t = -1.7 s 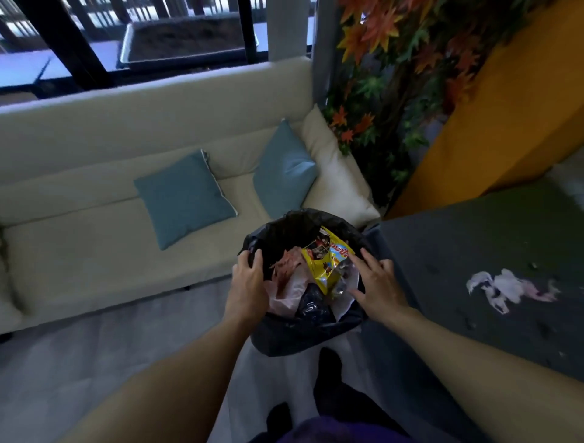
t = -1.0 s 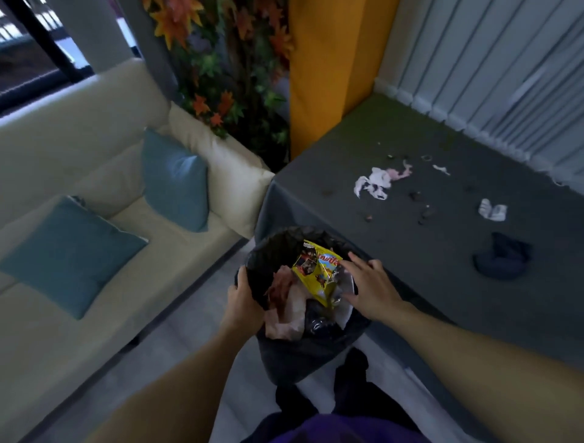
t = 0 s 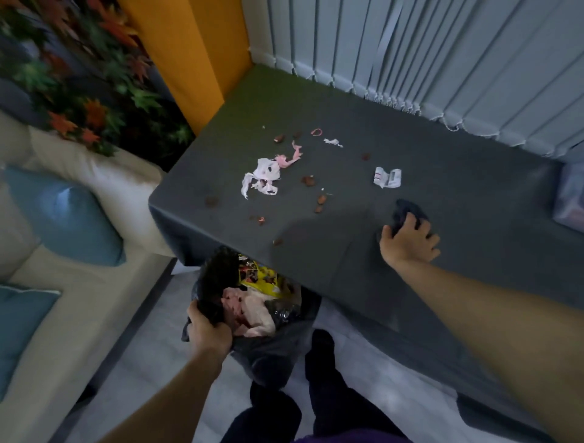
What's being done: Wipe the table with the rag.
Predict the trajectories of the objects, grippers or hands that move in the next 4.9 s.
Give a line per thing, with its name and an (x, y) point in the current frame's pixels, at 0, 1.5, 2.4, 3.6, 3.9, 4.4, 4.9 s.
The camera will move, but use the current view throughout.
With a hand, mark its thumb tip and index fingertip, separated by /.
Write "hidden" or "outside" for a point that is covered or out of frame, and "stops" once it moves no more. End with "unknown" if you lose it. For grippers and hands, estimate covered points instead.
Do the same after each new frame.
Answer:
trash bin with black liner: (258, 309) (247, 294) (238, 291) (268, 299) stops
dark blue rag: (404, 222) (274, 208) (244, 225) (385, 192) (378, 191) (314, 199) (328, 186)
printed white paper slip: (387, 178) (387, 178) (387, 178) (402, 158) (384, 160) (384, 160) (359, 157)
left hand: (219, 331)/(203, 302) (206, 300)/(193, 278) (198, 300)/(185, 279) (231, 296)/(217, 273) (232, 293)/(217, 271) (228, 292)/(216, 270) (228, 289)/(214, 270)
right hand: (388, 228)/(408, 219) (284, 222)/(277, 210) (259, 234)/(249, 220) (388, 186)/(390, 167) (381, 187)/(379, 176) (329, 200)/(316, 190) (336, 195)/(334, 181)

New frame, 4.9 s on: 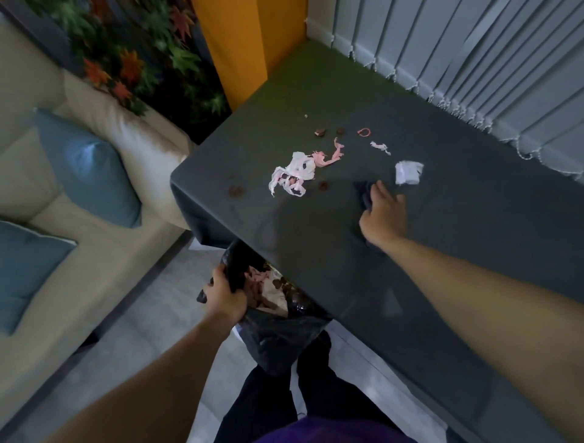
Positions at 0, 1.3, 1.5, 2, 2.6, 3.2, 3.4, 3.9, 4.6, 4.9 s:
trash bin with black liner: (276, 303) (271, 302) (270, 301) (258, 302) (257, 299) (256, 298) (254, 295) (255, 286) (261, 284) (262, 288)
dark blue rag: (366, 199) (353, 190) (345, 193) (259, 268) (271, 245) (265, 252) (297, 240) (372, 187) (280, 259) (332, 212)
printed white paper slip: (409, 173) hidden hidden (283, 244) (268, 267) (271, 273) (273, 272) (276, 270) (279, 275) (277, 276)
left hand: (237, 289)/(225, 265) (235, 286)/(223, 262) (232, 288)/(221, 261) (222, 292)/(210, 267) (216, 296)/(206, 271) (216, 290)/(205, 263) (214, 287)/(204, 260) (222, 270)/(211, 245) (231, 265)/(222, 240) (231, 269)/(223, 243)
right hand: (372, 210)/(373, 193) (349, 200)/(347, 187) (348, 204)/(341, 193) (262, 279)/(254, 269) (275, 249)/(275, 235) (282, 253)/(271, 242) (313, 233)/(308, 234) (371, 208)/(371, 204) (284, 256)/(284, 259) (348, 217)/(343, 211)

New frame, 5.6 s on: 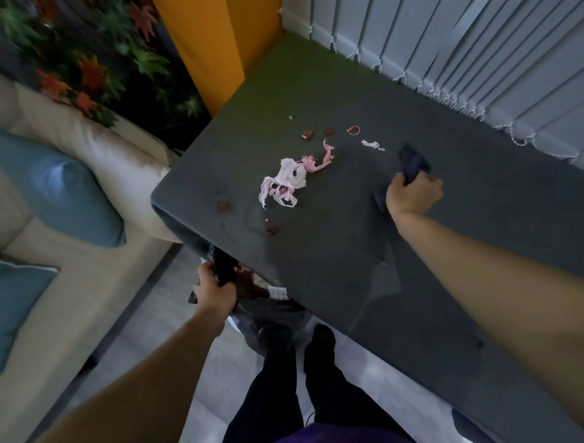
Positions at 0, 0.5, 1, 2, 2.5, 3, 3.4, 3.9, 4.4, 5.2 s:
trash bin with black liner: (261, 306) (260, 304) (255, 301) (256, 298) (259, 301) (259, 303) (254, 307) (246, 312) (246, 308) (231, 290)
dark blue rag: (408, 169) (402, 146) (352, 124) (293, 129) (291, 165) (298, 196) (258, 234) (250, 266) (251, 302) (263, 143)
crumpled white tissue: (283, 183) (283, 183) (283, 183) (283, 183) (271, 246) (273, 241) (247, 265) (237, 299) (230, 293) (220, 279)
pink paper scrap: (318, 160) (318, 160) (324, 163) (321, 177) (324, 213) (308, 233) (280, 274) hidden hidden hidden
small twisted white scrap: (372, 144) (392, 148) hidden hidden hidden (301, 215) hidden hidden hidden hidden
small pink ring: (353, 131) (353, 131) (314, 132) (273, 173) (264, 233) hidden hidden hidden hidden hidden
brown food scrap: (308, 135) (308, 135) (308, 135) (274, 154) hidden hidden hidden hidden hidden hidden
left hand: (229, 289)/(215, 262) (226, 283)/(216, 253) (223, 277)/(218, 249) (223, 279)/(216, 252) (224, 287)/(213, 259) (221, 297)/(208, 269) (214, 310)/(200, 281) (209, 315)/(192, 290) (207, 311)/(190, 285) (191, 293)/(178, 269)
right hand: (401, 177)/(405, 185) (410, 148)/(418, 140) (362, 125)/(358, 117) (293, 137)/(289, 119) (308, 165)/(294, 151) (321, 204)/(309, 185) (272, 252)/(257, 234) (269, 274)/(249, 261) (263, 292)/(243, 284) (266, 157)/(260, 145)

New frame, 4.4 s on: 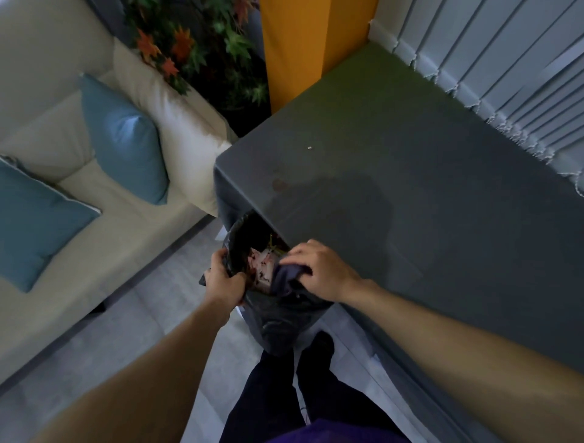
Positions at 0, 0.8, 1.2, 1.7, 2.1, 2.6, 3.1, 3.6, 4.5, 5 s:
trash bin with black liner: (276, 285) (265, 265) (265, 269) (276, 286) (296, 309) (305, 313) (297, 319) (301, 314) (293, 297) (287, 286)
dark blue rag: (287, 278) (330, 136) (290, 176) (306, 240) (323, 234) (344, 243) (305, 315) (370, 212) (339, 237) (307, 197)
crumpled white tissue: (264, 267) (257, 254) (258, 259) (268, 273) (288, 293) (297, 295) (285, 296) (290, 294) (286, 279) (280, 270)
left hand: (240, 277)/(230, 249) (228, 258)/(221, 233) (232, 263)/(223, 238) (242, 282)/(232, 256) (260, 299)/(253, 271) (270, 300)/(262, 271) (263, 306)/(257, 276) (262, 299)/(259, 269) (258, 282)/(253, 252) (250, 268)/(251, 240)
right hand: (301, 271)/(283, 259) (329, 150)/(325, 138) (310, 184)/(296, 181) (315, 247)/(306, 251) (331, 247)/(321, 242) (348, 267)/(342, 255) (308, 315)/(307, 308) (367, 228)/(367, 212) (340, 247)/(336, 237) (324, 202)/(307, 193)

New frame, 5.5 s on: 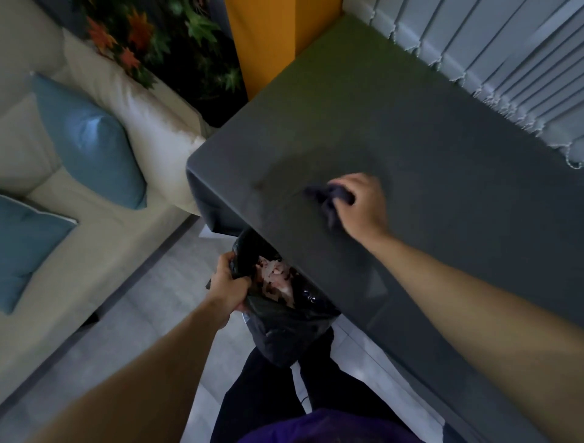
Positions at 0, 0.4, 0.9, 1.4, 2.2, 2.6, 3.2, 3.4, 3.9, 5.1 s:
trash bin with black liner: (283, 300) (308, 323) (321, 334) (332, 343) (322, 332) (305, 311) (287, 290) (288, 289) (293, 302) (122, 338)
dark blue rag: (330, 199) (357, 253) (408, 263) (399, 283) (418, 242) (390, 213) (379, 130) (319, 184) (329, 233) (348, 234)
crumpled white tissue: (276, 279) (301, 301) (314, 311) (326, 317) (317, 305) (299, 288) (282, 269) (283, 267) (286, 280) (104, 350)
left hand: (246, 283)/(240, 255) (270, 305)/(261, 276) (284, 314)/(275, 286) (296, 315)/(288, 288) (284, 302)/(279, 274) (269, 285)/(263, 256) (256, 266)/(251, 241) (257, 266)/(253, 241) (258, 287)/(252, 260) (56, 370)/(56, 337)
right hand: (339, 197)/(331, 190) (365, 243)/(349, 240) (410, 252)/(394, 242) (401, 275)/(387, 266) (415, 243)/(407, 226) (398, 213)/(385, 199) (374, 150)/(365, 142) (330, 186)/(316, 180) (340, 230)/(330, 225) (212, 284)/(194, 262)

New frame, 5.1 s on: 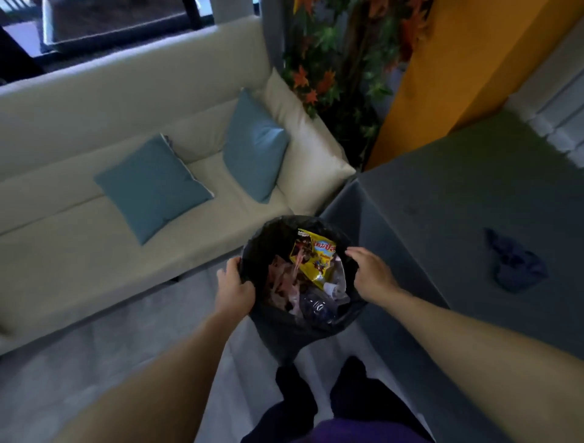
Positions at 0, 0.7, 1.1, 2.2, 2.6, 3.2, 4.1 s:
trash bin with black liner: (301, 279) (273, 241) (275, 246) (274, 249) (273, 246) (273, 246) hidden
crumpled white tissue: (284, 282) (262, 247) (269, 251) (266, 250) (258, 231) hidden hidden
printed white paper slip: (336, 289) (303, 252) (297, 252) hidden hidden hidden hidden
left hand: (243, 284)/(245, 261) (234, 264)/(224, 241) (246, 262)/(240, 249) (258, 250)/(251, 237) (252, 189)/(245, 175) (300, 59)/(296, 36) outside
right hand: (362, 269)/(348, 248) (318, 241)/(311, 220) (297, 248)/(306, 228) (278, 242)/(287, 231) (274, 187)/(288, 177) (336, 77)/(361, 69) outside

